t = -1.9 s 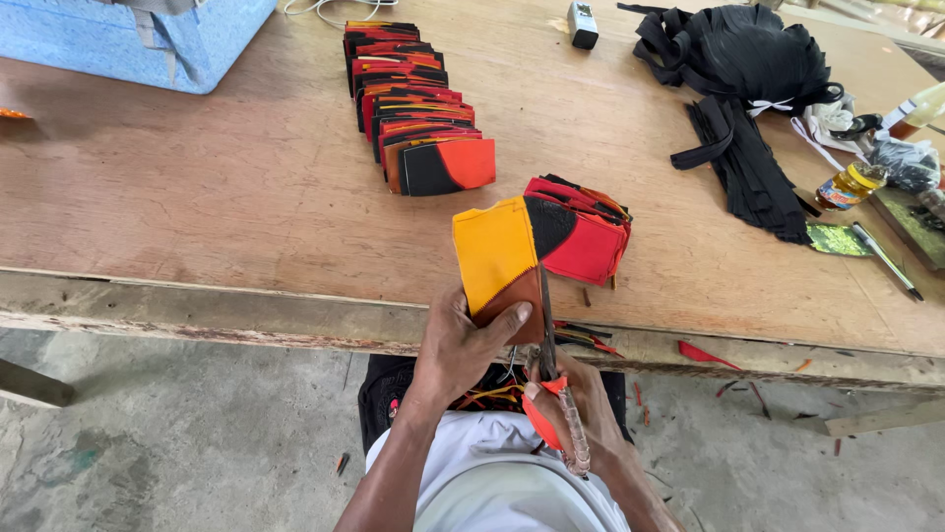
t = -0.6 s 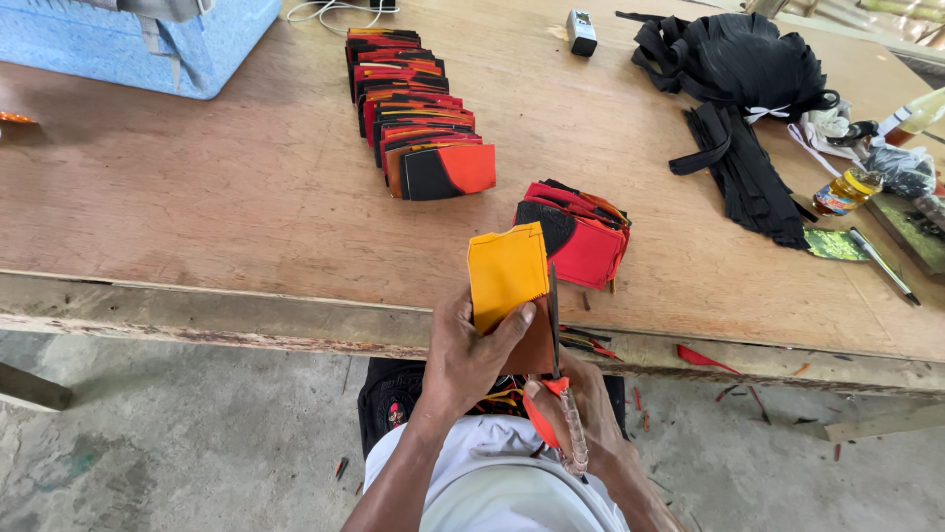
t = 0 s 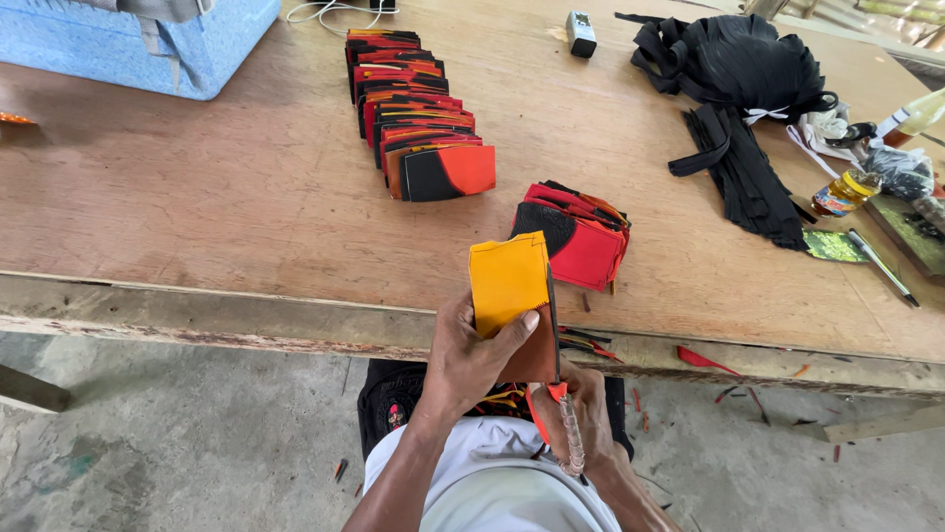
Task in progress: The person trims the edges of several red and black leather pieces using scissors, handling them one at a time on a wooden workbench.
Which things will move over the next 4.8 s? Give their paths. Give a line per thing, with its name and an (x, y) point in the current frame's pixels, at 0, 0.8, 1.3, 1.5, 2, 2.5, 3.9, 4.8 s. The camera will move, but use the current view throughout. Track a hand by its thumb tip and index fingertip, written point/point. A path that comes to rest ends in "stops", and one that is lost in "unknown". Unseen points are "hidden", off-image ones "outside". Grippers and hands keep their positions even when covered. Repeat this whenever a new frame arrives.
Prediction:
scissors with orange-wrapped handles: (558, 381) (557, 379) (565, 362) (562, 363) (560, 383) (556, 381) stops
yellow and brown leather piece: (514, 307) (516, 326) (526, 334) (524, 336) (479, 310) (479, 315) (485, 322) (486, 326)
left hand: (535, 312)/(533, 297) (539, 315)/(534, 300) (545, 320)/(545, 304) (539, 309)/(533, 293) (519, 277)/(516, 281) (529, 293)/(531, 287) (531, 293)/(520, 301) (531, 299)/(523, 306)
right hand: (535, 379)/(537, 391) (524, 377)/(543, 392) (539, 366)/(544, 359) (543, 368)/(541, 370) (542, 409)/(551, 403) (530, 399)/(548, 395) (529, 389)/(545, 393) (538, 387)/(552, 393)

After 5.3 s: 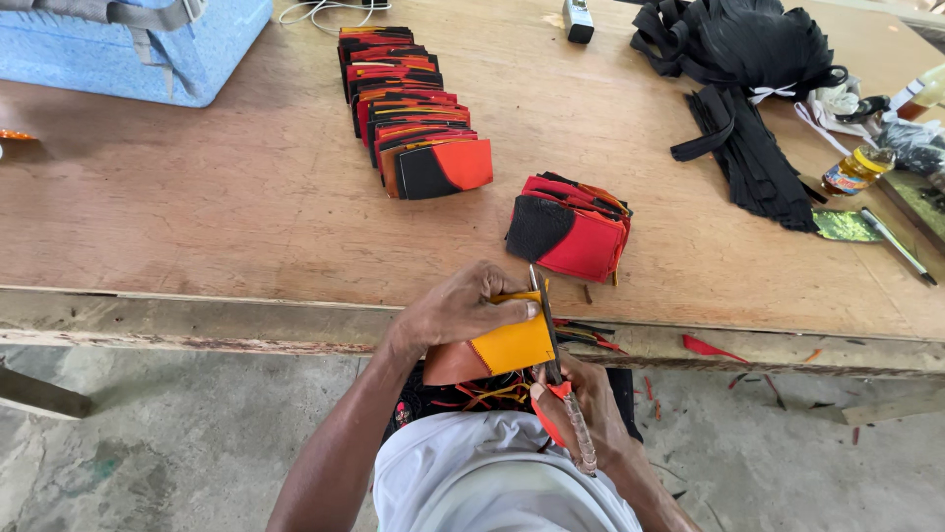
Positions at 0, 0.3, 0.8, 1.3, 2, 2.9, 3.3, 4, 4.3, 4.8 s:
scissors with orange-wrapped handles: (558, 374) (558, 386) (568, 373) (587, 365) (626, 372) (587, 399) (558, 389) (569, 390) stops
yellow and brown leather piece: (489, 344) (493, 355) (458, 173) (437, 166) (430, 177) stops
red and black leather piece: (564, 238) (564, 238) (564, 238) (564, 238) (571, 242) (516, 277) (515, 263) (505, 259) stops
left hand: (529, 310)/(523, 323) (541, 324)/(523, 327) (486, 175)/(494, 147) (500, 195)/(508, 157) (555, 254)/(545, 203) (502, 260)/(510, 238) (528, 289)/(513, 252) (537, 311)/(522, 266) (542, 310)/(520, 264) (541, 317)/(523, 271)
right hand: (535, 387)/(550, 393) (542, 399)/(550, 411) (550, 391)/(561, 406) (568, 382)/(582, 400) (603, 383)/(613, 404) (567, 419)/(582, 417) (542, 407)/(554, 414) (543, 409)/(561, 403) (541, 406)/(559, 403) (542, 406)/(559, 412)

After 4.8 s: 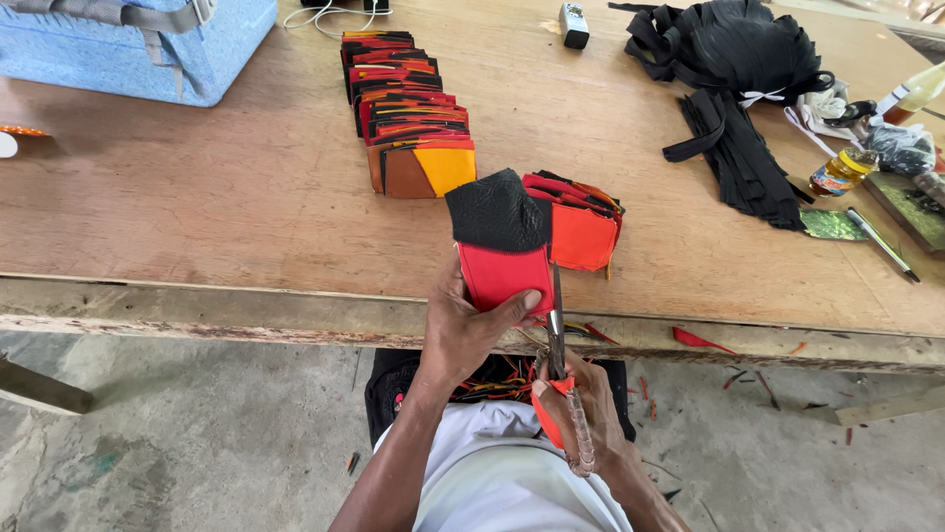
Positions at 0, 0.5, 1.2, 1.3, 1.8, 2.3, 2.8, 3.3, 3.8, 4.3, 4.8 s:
red and black leather piece: (502, 247) (505, 247) (505, 248) (504, 249) (507, 255) (506, 267) (513, 283) (520, 288) (520, 291) (517, 303) (518, 304)
left hand: (533, 292)/(516, 248) (536, 292)/(518, 243) (536, 287)/(510, 232) (536, 290)/(514, 235) (538, 294)/(513, 241) (527, 273)/(507, 224) (531, 288)/(512, 241) (538, 296)/(520, 242) (536, 298)/(519, 243) (533, 292)/(523, 263) (522, 278)/(521, 259)
right hand: (534, 381)/(550, 388) (538, 382)/(551, 392) (527, 370)/(542, 378) (526, 369)/(540, 372) (532, 367)/(546, 376) (531, 370)/(547, 386) (534, 381)/(546, 390) (541, 371)/(545, 369) (546, 373)/(549, 384) (532, 366)/(535, 366) (536, 365)/(539, 365)

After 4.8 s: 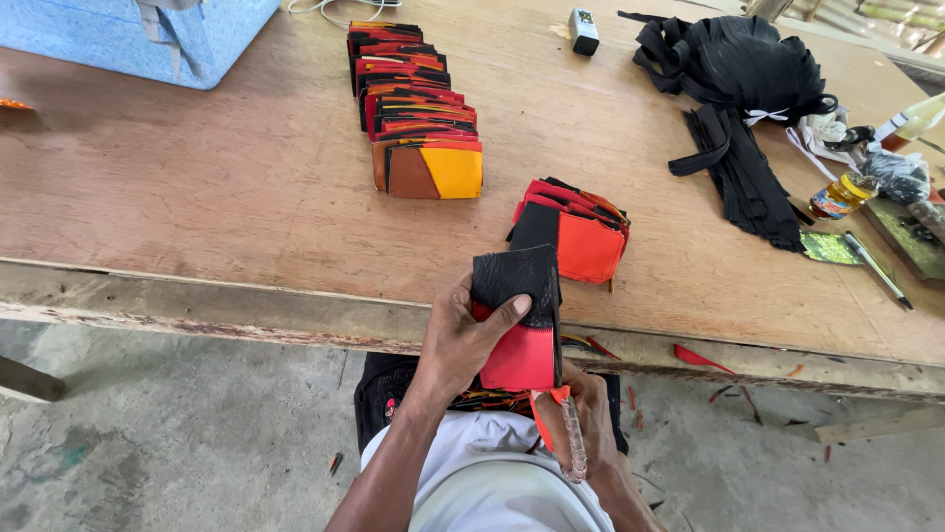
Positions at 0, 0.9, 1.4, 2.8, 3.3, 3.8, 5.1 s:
red and black leather piece: (517, 321) (512, 329) (514, 334) (494, 278) (482, 287) stops
left hand: (528, 299)/(526, 278) (528, 294)/(526, 282) (532, 303)/(526, 288) (516, 301)/(508, 280) (524, 297)/(498, 270) (533, 301)/(514, 276) (535, 302)/(516, 281)

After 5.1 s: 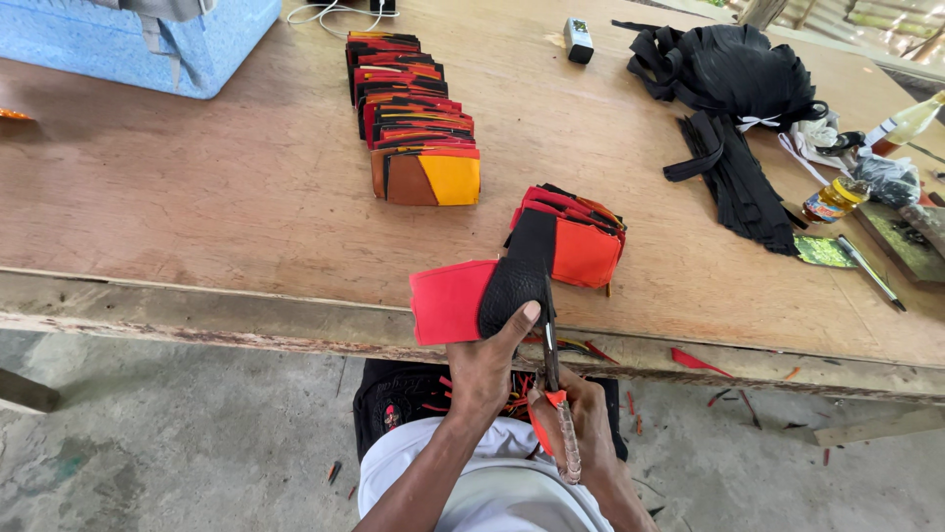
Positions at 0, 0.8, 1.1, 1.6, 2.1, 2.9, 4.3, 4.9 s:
scissors with orange-wrapped handles: (554, 384) (557, 375) (565, 366) (552, 393) (549, 380) (552, 376) (556, 384) (556, 373)
red and black leather piece: (478, 299) (484, 304) (495, 306) (484, 255) (492, 260) (493, 259) (502, 261) (506, 268)
left hand: (533, 308)/(514, 288) (536, 313)/(515, 286) (550, 322)/(531, 300) (519, 300)/(512, 284) (515, 297)/(505, 268) (513, 299)/(504, 264) (522, 299)/(507, 258) (529, 295)/(517, 257)
right hand: (533, 392)/(546, 404) (539, 382)/(550, 397) (546, 372)/(563, 382) (534, 411)/(542, 410) (529, 399)/(541, 394) (532, 388)/(548, 390) (536, 393)/(550, 406) (529, 381)/(550, 387)

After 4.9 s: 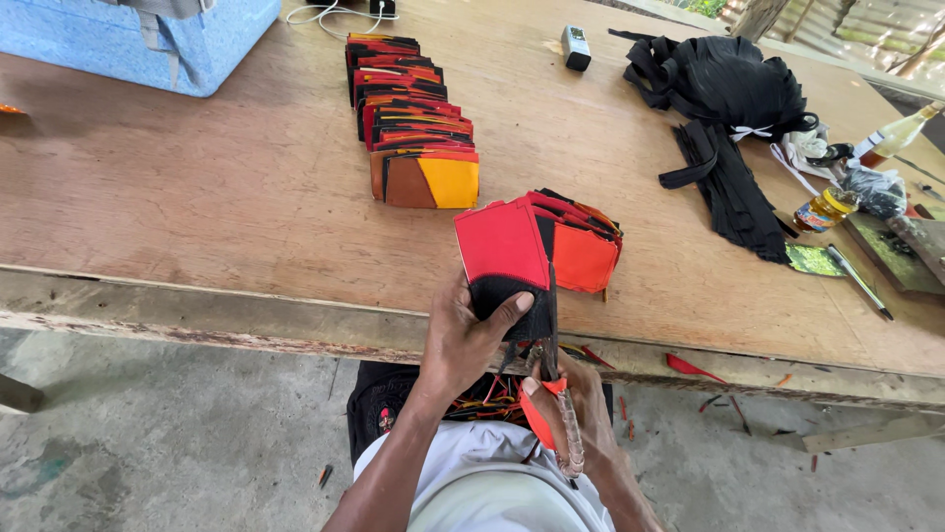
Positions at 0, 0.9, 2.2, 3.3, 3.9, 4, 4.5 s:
scissors with orange-wrapped handles: (554, 375) (549, 380) (553, 378) (554, 374) (545, 398) stops
red and black leather piece: (506, 270) (505, 293) (514, 321) (506, 336) (475, 327) stops
left hand: (528, 297)/(517, 260) (526, 296)/(515, 264) (531, 302)/(516, 263) (531, 312)/(533, 291) (510, 323)/(500, 316) (512, 319)/(497, 307) (512, 323)/(513, 313)
right hand: (527, 383)/(547, 390) (522, 392)/(533, 391) (520, 381)/(530, 386) (533, 386)/(538, 394) (523, 418)/(539, 408) (522, 416)/(540, 408) (528, 408)/(539, 409)

